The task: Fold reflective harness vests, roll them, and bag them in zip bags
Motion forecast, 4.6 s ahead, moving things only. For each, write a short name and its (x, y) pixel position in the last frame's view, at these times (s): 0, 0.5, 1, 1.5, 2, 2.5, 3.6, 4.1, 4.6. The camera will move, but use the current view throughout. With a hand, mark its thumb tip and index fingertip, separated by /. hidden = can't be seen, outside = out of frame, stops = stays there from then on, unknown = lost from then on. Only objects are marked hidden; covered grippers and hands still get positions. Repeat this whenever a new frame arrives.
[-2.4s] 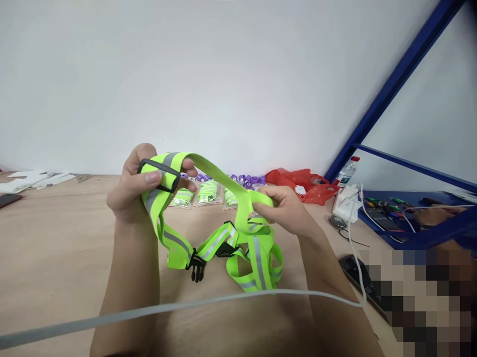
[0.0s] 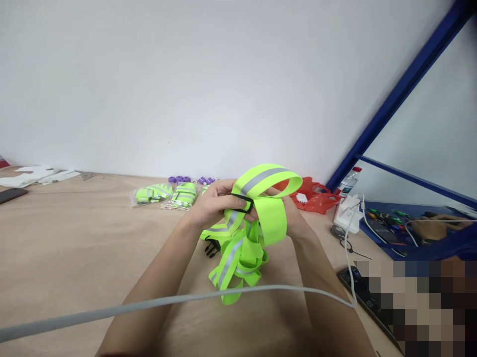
neon green reflective harness vest: (250, 226) (266, 233) (254, 224) (248, 208) (245, 212) (237, 203) (224, 205) (257, 202) (227, 239)
left hand: (248, 204)/(254, 198) (200, 175)/(208, 160) (169, 178)/(178, 165) (174, 174)/(172, 166) (154, 160)/(145, 158) (165, 171)/(154, 160) (164, 158)/(137, 166) (161, 119)/(129, 118) (104, 116)/(72, 95)
right hand: (254, 209)/(253, 197) (287, 192)/(265, 203) unknown

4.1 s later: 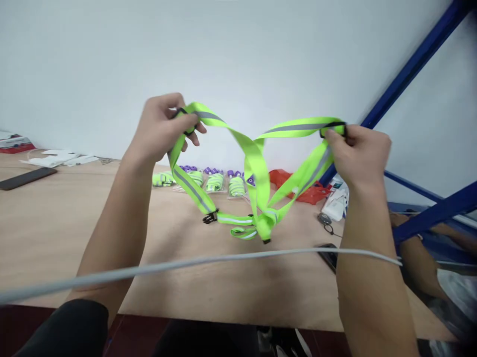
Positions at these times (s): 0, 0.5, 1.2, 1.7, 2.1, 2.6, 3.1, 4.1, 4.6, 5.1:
neon green reflective harness vest: (257, 178) (237, 196) (227, 224) (228, 212) (235, 200) (231, 246) (232, 249) (232, 239) (233, 237) (229, 233)
left hand: (195, 116)/(174, 114) (165, 113)/(149, 99) (163, 162)/(162, 160) (164, 182)/(158, 185) (162, 156)/(171, 155) (188, 162)/(183, 166) (197, 204)/(194, 201) (220, 277)/(225, 275) (230, 284)/(239, 270) (222, 257)/(233, 246)
right hand: (326, 136)/(332, 149) (346, 137)/(344, 147) (342, 205)/(327, 197) (320, 170)/(335, 169) (327, 165)/(337, 167) (275, 195)/(278, 196) (264, 229)/(265, 226) (263, 263)/(257, 260) (267, 248)/(263, 249) (242, 285)/(235, 271)

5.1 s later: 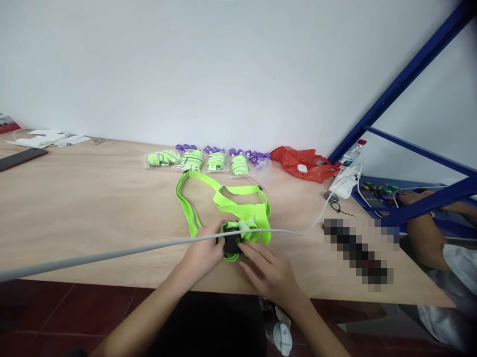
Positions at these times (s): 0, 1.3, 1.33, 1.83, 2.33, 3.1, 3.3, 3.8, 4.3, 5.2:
neon green reflective harness vest: (233, 210) (211, 223) (211, 224) (211, 225) (225, 235) (216, 233) (208, 213) (217, 201) (227, 202) (236, 205)
right hand: (247, 259)/(239, 247) (234, 249)/(231, 241) (228, 253)/(225, 239) (256, 225)/(253, 213) (224, 206)/(217, 179) unknown

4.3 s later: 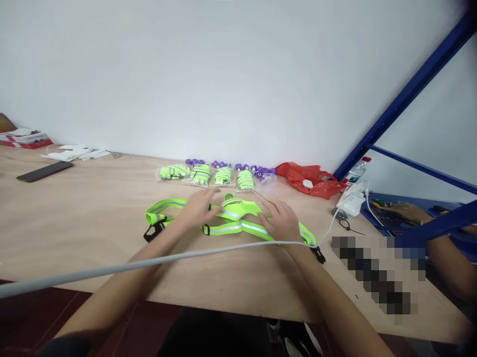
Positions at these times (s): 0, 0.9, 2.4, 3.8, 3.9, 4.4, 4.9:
neon green reflective harness vest: (233, 216) (241, 220) (246, 226) (249, 215) (250, 215) (247, 222) (244, 217)
left hand: (218, 205)/(216, 191) (241, 199)/(239, 207) (251, 196)/(246, 204) (262, 220)/(266, 214) (260, 214)/(264, 216) (246, 185)/(253, 198) (236, 184)/(234, 180)
right hand: (260, 211)/(261, 206) (252, 216)/(253, 213) (251, 219)/(250, 215) (258, 213)/(256, 204) (259, 212)/(256, 206) (254, 219)/(253, 205) (252, 221)/(251, 210)

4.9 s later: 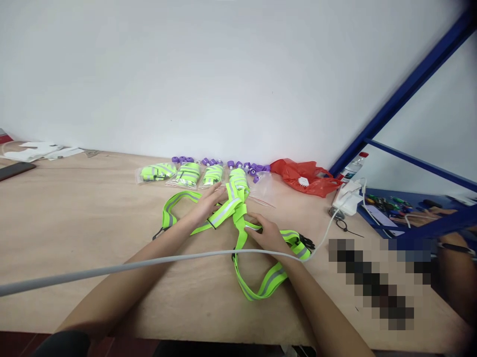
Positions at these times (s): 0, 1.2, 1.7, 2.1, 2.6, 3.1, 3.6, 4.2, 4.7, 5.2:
left hand: (226, 188)/(225, 181) (197, 229)/(191, 225) (218, 224)/(222, 207) (224, 202)/(220, 205) (224, 178)/(222, 175) (223, 179)/(227, 177) (227, 184)/(232, 185) (243, 195)/(247, 186) (222, 179)/(227, 174) (210, 168)/(216, 164)
right hand: (246, 227)/(244, 215) (279, 221)/(276, 221) (253, 226)/(254, 231) (248, 228)/(251, 233) (269, 219)/(264, 218) (257, 220)/(255, 218) (254, 223)/(249, 222) (249, 218)/(250, 222) (261, 218)/(258, 213) (253, 223)/(256, 223)

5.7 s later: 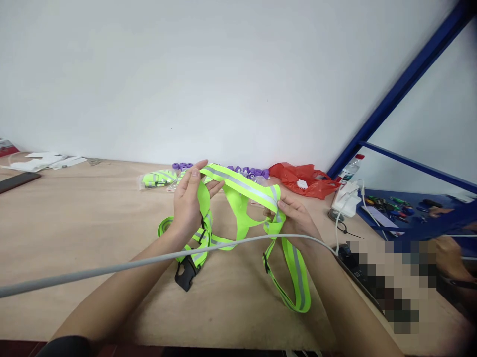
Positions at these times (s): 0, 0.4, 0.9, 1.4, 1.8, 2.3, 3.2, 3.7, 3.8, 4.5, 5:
neon green reflective harness vest: (242, 220) (235, 222) (208, 221) (189, 218) (198, 216) (214, 209) (208, 222) (205, 210) (202, 210) (190, 203) (183, 199)
left hand: (201, 166)/(208, 163) (218, 182)/(214, 161) (179, 169)/(188, 150) (152, 144)/(167, 149) (173, 154)/(174, 149) (193, 172)/(202, 153) (215, 182)/(215, 167) (196, 174)/(204, 150) (191, 172)/(203, 149) (161, 157)/(175, 136) (137, 149)/(153, 120)
right hand: (274, 201)/(270, 199) (277, 157)/(270, 173) (231, 169)/(241, 162) (250, 185)/(245, 175) (260, 181)/(254, 159) (258, 182)/(255, 158) (221, 201)/(212, 174) (221, 194)/(219, 175) (221, 191)/(223, 177) (236, 197)/(226, 201) (241, 197)/(247, 206)

